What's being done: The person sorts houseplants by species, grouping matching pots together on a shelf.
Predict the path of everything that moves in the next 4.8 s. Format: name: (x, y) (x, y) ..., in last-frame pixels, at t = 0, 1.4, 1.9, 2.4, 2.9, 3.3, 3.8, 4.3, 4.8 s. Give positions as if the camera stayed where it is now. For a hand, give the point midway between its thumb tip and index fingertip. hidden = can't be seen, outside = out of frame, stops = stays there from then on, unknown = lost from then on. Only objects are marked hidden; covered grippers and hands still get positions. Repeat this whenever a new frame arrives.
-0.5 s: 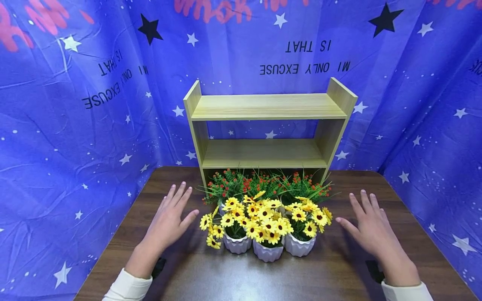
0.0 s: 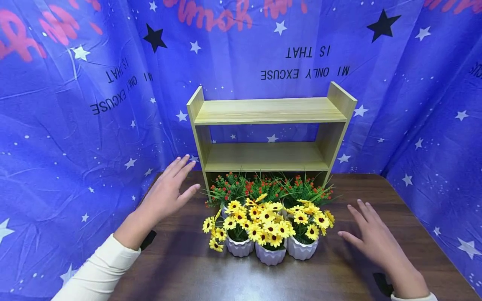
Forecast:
yellow daisies in white ribbed pot: (306, 233) (306, 233) (306, 233) (304, 233) (303, 231) (304, 228) (310, 218) (315, 206) (326, 187)
left hand: (195, 174) (200, 104) (200, 107) stops
right hand: (346, 221) (322, 241) (311, 243) (306, 237) (303, 237) (307, 234) (312, 224) (317, 213) (326, 194)

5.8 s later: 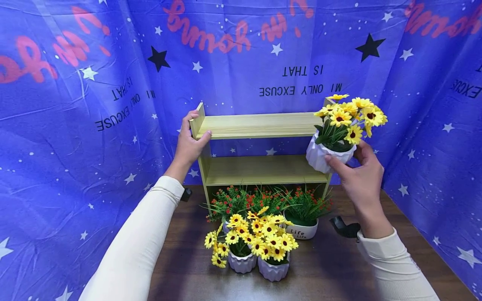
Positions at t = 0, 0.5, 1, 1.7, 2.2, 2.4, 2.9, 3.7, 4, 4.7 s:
yellow daisies in white ribbed pot: (338, 139) (338, 117) (330, 109) (320, 101) (317, 99) (316, 98) stops
right hand: (337, 148) (337, 127) (330, 118) (325, 109) (322, 108) (321, 106) (317, 105) (326, 111) (333, 141) (330, 214)

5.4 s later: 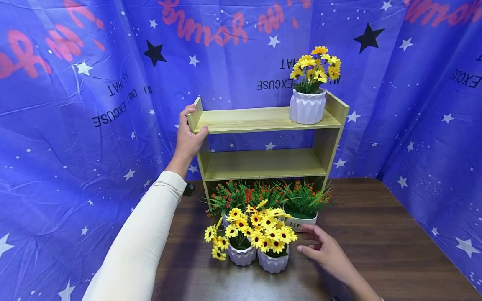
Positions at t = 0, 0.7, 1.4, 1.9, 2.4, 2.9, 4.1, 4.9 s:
yellow daisies in white ribbed pot: (273, 243) (273, 243) (273, 243) (273, 242) (273, 239) (278, 230) (292, 185) (291, 147)
right hand: (300, 239) (286, 252) (281, 253) (279, 253) (278, 249) (284, 238) (298, 196) (296, 157)

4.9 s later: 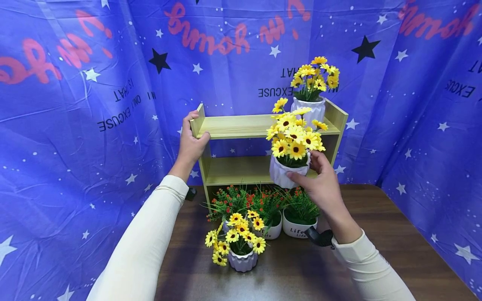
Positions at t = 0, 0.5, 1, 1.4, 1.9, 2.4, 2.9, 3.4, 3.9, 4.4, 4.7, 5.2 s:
yellow daisies in white ribbed pot: (292, 151) (291, 124) (284, 113) (281, 107) (280, 104) (271, 100) (266, 97) stops
right hand: (296, 162) (296, 135) (289, 126) (287, 119) (288, 113) (278, 110) (274, 107) (274, 107) (271, 106) (279, 114) (285, 137) (292, 171)

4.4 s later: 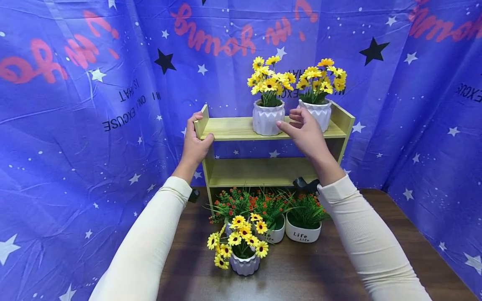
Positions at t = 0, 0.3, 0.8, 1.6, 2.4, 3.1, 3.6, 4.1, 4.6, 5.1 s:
right hand: (285, 117) (290, 140) (296, 174) (290, 211) (274, 241) (259, 255) (251, 252) (240, 253) (235, 253) (241, 250)

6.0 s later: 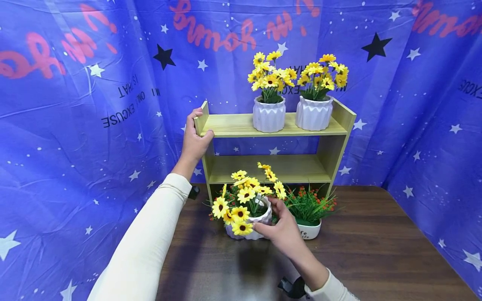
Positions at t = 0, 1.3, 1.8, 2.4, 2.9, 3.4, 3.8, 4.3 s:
yellow daisies in white ribbed pot: (250, 207) (243, 127) (235, 121) (233, 112) (228, 106) (225, 102) stops
right hand: (259, 212) (251, 135) (242, 128) (240, 120) (236, 113) (230, 110) (229, 109) (233, 108)

